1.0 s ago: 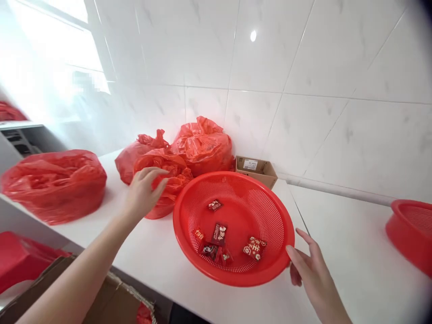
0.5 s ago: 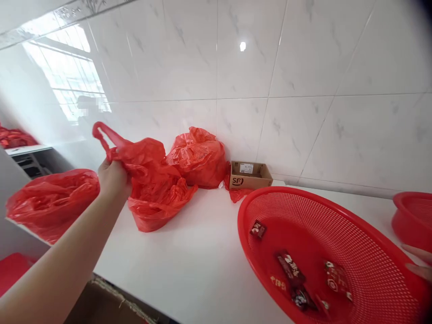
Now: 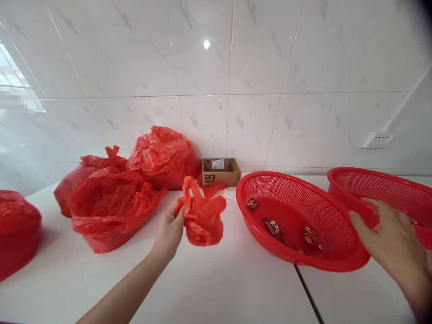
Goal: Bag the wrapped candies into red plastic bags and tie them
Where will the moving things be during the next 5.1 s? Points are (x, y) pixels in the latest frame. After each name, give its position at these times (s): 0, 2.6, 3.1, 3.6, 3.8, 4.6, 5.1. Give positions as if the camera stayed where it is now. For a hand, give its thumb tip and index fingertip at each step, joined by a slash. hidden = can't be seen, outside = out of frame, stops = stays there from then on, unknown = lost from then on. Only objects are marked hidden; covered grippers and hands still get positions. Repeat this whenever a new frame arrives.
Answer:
small red plastic bag: (203, 216) hidden (228, 279) (210, 276) (202, 274) (203, 268) (207, 265)
handful of dark red wrapped candies: (273, 228) (259, 201) (257, 203) (206, 271) (214, 250) (204, 261) (204, 261)
handful of dark and orange wrapped candies: (277, 266) (277, 266) (277, 266) (277, 266) (277, 266) (278, 247) (268, 231)
right hand: (345, 208)/(355, 200) (269, 204)/(259, 199) (262, 208)/(255, 203) (207, 281)/(211, 259) (220, 265)/(210, 248) (282, 241)/(273, 240) (270, 227)/(267, 227)

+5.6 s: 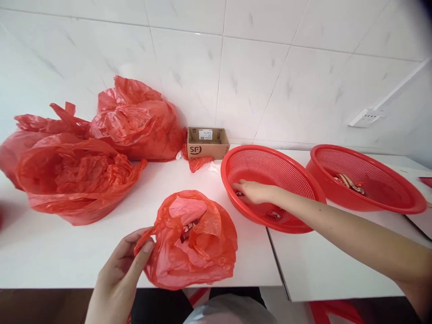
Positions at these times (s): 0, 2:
handful of dark and orange wrapped candies: (239, 190) (175, 247)
handful of red and gold wrapped candies: (275, 214) (244, 184)
left hand: (153, 240)/(152, 232) (136, 250)/(138, 232)
right hand: (237, 196)/(232, 194) (239, 188)/(242, 182)

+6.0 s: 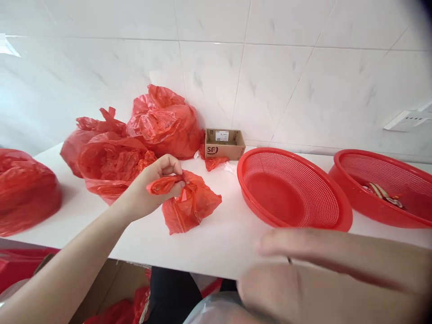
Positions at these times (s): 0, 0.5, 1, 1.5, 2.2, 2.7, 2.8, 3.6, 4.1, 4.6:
small red plastic bag: (189, 202) (199, 209) (205, 222) (198, 193) (205, 229) (193, 226) (188, 225) (207, 233) (207, 213) (182, 244)
left hand: (187, 185)/(181, 176) (185, 194)/(192, 202) (196, 199)/(206, 189) (163, 192)/(174, 205) (201, 187)/(206, 206) (193, 182)/(202, 190) (190, 181)/(198, 190) (196, 199)/(203, 207) (197, 203)/(195, 202) (184, 201)/(194, 199)

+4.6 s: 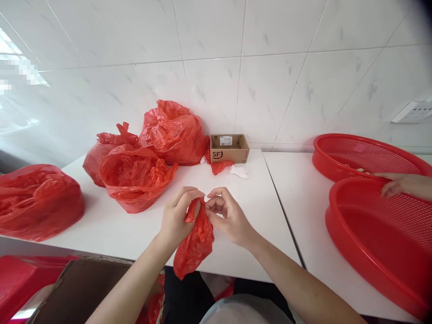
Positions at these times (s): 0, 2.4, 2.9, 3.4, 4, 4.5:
small red plastic bag: (194, 241) hidden (120, 323) (120, 323) (120, 323) hidden
small red plastic bag: hidden hidden hidden (138, 171) (188, 234) (192, 220)
right hand: (206, 212)/(208, 199) (197, 249)/(196, 254) (194, 249)/(194, 257) (194, 250)/(196, 261) (199, 220)/(197, 222) (210, 225)/(208, 220)

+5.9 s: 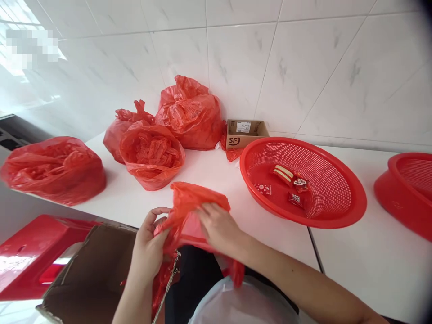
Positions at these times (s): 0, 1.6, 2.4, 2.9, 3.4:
small red plastic bag: (196, 216) hidden (214, 221) (210, 217) (209, 217)
handful of red, white and yellow wrapped candies: (283, 174) (287, 173) (240, 179) (218, 219) (218, 219)
handful of red patterned wrapped candies: (296, 199) (296, 199) (296, 199) (296, 199) (289, 185)
right hand: (202, 223)/(190, 216) (274, 175)/(275, 158) (243, 183)/(226, 175) (264, 172)/(253, 161) (288, 181)/(280, 180)

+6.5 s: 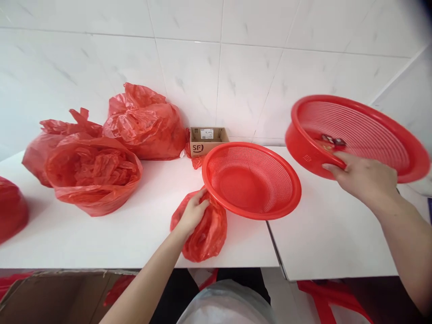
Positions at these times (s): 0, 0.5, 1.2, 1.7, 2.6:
red plastic colander basket: (354, 140) (232, 163) (257, 170) stops
red plastic colander basket: (251, 180) (309, 170) (337, 170) stops
small red plastic bag: (200, 229) (200, 229) (182, 252) (166, 235) (179, 223)
left hand: (209, 200)/(211, 186) (242, 202)/(243, 195) (139, 234)/(143, 229) (61, 215)/(73, 219) (190, 181)/(194, 184)
right hand: (326, 164)/(331, 157) (260, 195)/(241, 191) (219, 229)/(205, 217) (237, 187)/(225, 194) (158, 167)/(141, 163)

